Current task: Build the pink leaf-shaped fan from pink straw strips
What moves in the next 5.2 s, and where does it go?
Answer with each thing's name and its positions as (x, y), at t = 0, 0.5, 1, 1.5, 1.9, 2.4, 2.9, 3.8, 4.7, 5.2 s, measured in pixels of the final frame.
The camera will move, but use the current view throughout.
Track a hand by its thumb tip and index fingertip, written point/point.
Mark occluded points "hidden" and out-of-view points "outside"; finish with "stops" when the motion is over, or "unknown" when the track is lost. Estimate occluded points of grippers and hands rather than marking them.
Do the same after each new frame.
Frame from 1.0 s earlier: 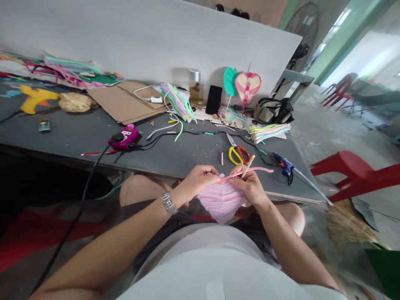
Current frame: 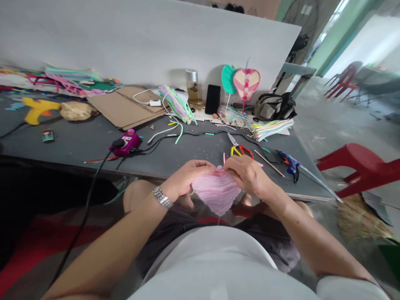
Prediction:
pink leaf-shaped fan: (217, 191) (221, 191) (221, 194) (222, 194) (223, 198) (222, 194) stops
long pink straw strip: (224, 171) (224, 170) (224, 172) (228, 174) (228, 178) (228, 174) (226, 176) (226, 175) stops
left hand: (219, 168)/(216, 173) (222, 174)/(224, 174) (221, 174)/(222, 176) (229, 174)/(222, 179) (230, 178)/(225, 181) (228, 174)/(222, 177) (227, 175)/(222, 178) (226, 176)/(219, 178) (226, 174)/(224, 174) (229, 175)/(221, 177)
right hand: (228, 168)/(224, 175) (235, 170)/(225, 175) (234, 172)/(226, 178) (235, 173)/(231, 180) (236, 178)/(231, 185) (238, 173)/(233, 176) (233, 174)/(229, 181) (236, 174)/(231, 176) (237, 166)/(236, 172) (237, 171)/(235, 177)

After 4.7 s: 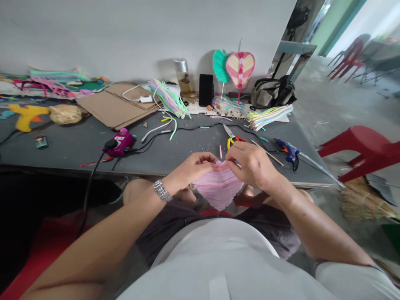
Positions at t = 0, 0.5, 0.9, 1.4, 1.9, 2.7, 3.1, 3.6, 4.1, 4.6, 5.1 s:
pink leaf-shaped fan: (219, 186) (218, 189) (218, 189) (220, 189) (211, 174) (211, 171) (214, 171) (211, 173) (212, 171) (210, 176) (210, 178)
long pink straw strip: (225, 165) (224, 168) (224, 168) (225, 167) (215, 154) (217, 146) (218, 145) (209, 139) (221, 150) stops
left hand: (221, 167)/(219, 168) (223, 168)/(216, 171) (221, 171)/(215, 172) (221, 170)/(217, 172) (212, 157)/(209, 160) (205, 155)/(204, 151) (206, 155)/(207, 156) (208, 152)/(206, 156) (206, 154)/(204, 158) (203, 159)/(206, 157) (204, 159)/(207, 160)
right hand: (231, 158)/(231, 165) (232, 163)/(230, 170) (231, 165)/(230, 169) (227, 168)/(229, 171) (216, 154)/(218, 156) (221, 144)/(222, 147) (217, 144)/(218, 147) unknown

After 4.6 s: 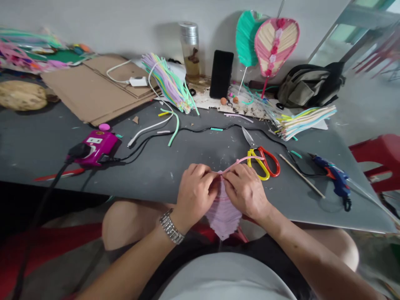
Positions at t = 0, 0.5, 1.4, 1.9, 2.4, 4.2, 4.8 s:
blue hot glue gun: (336, 178) (336, 178) (336, 178) (336, 178) (336, 178) hidden (271, 174)

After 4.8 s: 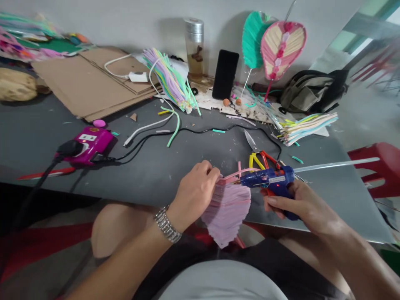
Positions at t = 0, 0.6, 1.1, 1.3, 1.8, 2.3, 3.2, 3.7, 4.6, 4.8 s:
long pink straw strip: (238, 173) (237, 164) stops
blue hot glue gun: (275, 181) (259, 175) (255, 177) (255, 177) (255, 179) (255, 179) (255, 182) (255, 180) (254, 176) (254, 176)
right hand: (264, 198)/(267, 206) (248, 189)/(264, 203) (247, 191)/(258, 201) (247, 192)/(263, 202) (247, 191)/(259, 201) (247, 190)/(268, 206) (250, 194)/(253, 199) (249, 192)/(265, 205) (246, 190)/(274, 200) (247, 190)/(274, 200)

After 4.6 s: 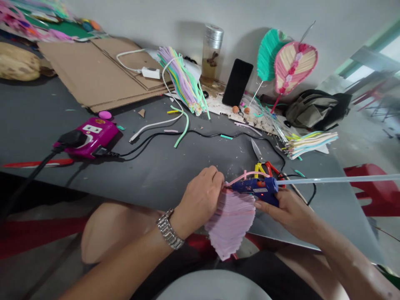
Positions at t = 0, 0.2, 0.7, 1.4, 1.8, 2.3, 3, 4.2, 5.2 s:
long pink straw strip: (243, 175) (243, 175) (244, 181) (246, 180) (243, 181) (234, 188) (230, 189) (230, 191) (234, 187)
blue hot glue gun: (262, 187) (262, 188) (291, 189) (338, 206) (343, 207) stops
left hand: (220, 184)/(220, 189) (219, 185)/(220, 190) (218, 188)/(222, 191) (221, 187)/(222, 188) (218, 188)/(222, 188) (218, 189)/(222, 191) (217, 190)/(221, 193) (223, 198)/(223, 195) (223, 198)/(223, 197)
right hand: (254, 201)/(281, 214) (254, 201)/(281, 214) (276, 199)/(280, 210) (344, 205)/(341, 214) (258, 198)/(250, 193) (238, 189)/(231, 190) (236, 189)/(230, 194) (232, 195)/(229, 197) (242, 181)/(235, 187)

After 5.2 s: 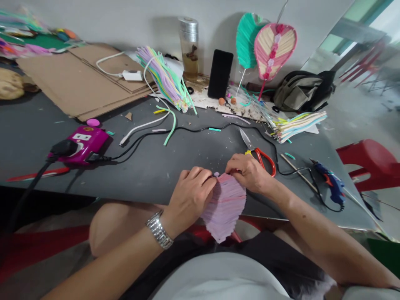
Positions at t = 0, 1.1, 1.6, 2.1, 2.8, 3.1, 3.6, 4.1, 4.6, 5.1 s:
pink leaf-shaped fan: (222, 206) (222, 207) (222, 207) (222, 207) (222, 207) (222, 206) (227, 208) (238, 232) (245, 243) (250, 247)
long pink straw strip: (225, 176) (224, 177) (223, 177) (223, 177) (224, 176) (225, 177) (233, 181) (247, 197) (261, 202) (266, 206)
left hand: (214, 186)/(215, 186) (219, 193)/(219, 182) (221, 194)/(219, 177) (219, 194)/(218, 180) (221, 195)/(220, 181) (215, 187)/(215, 170) (188, 161)/(193, 168) (239, 192)/(240, 189) (253, 206)/(252, 205) (261, 212)/(255, 209)
right hand: (233, 170)/(227, 176) (230, 172)/(226, 178) (228, 172)/(225, 178) (229, 172)/(225, 178) (229, 172)/(225, 177) (232, 172)/(227, 176) (240, 183)/(235, 184) (259, 198)/(252, 199) (270, 201)/(264, 199) (274, 201)/(270, 202)

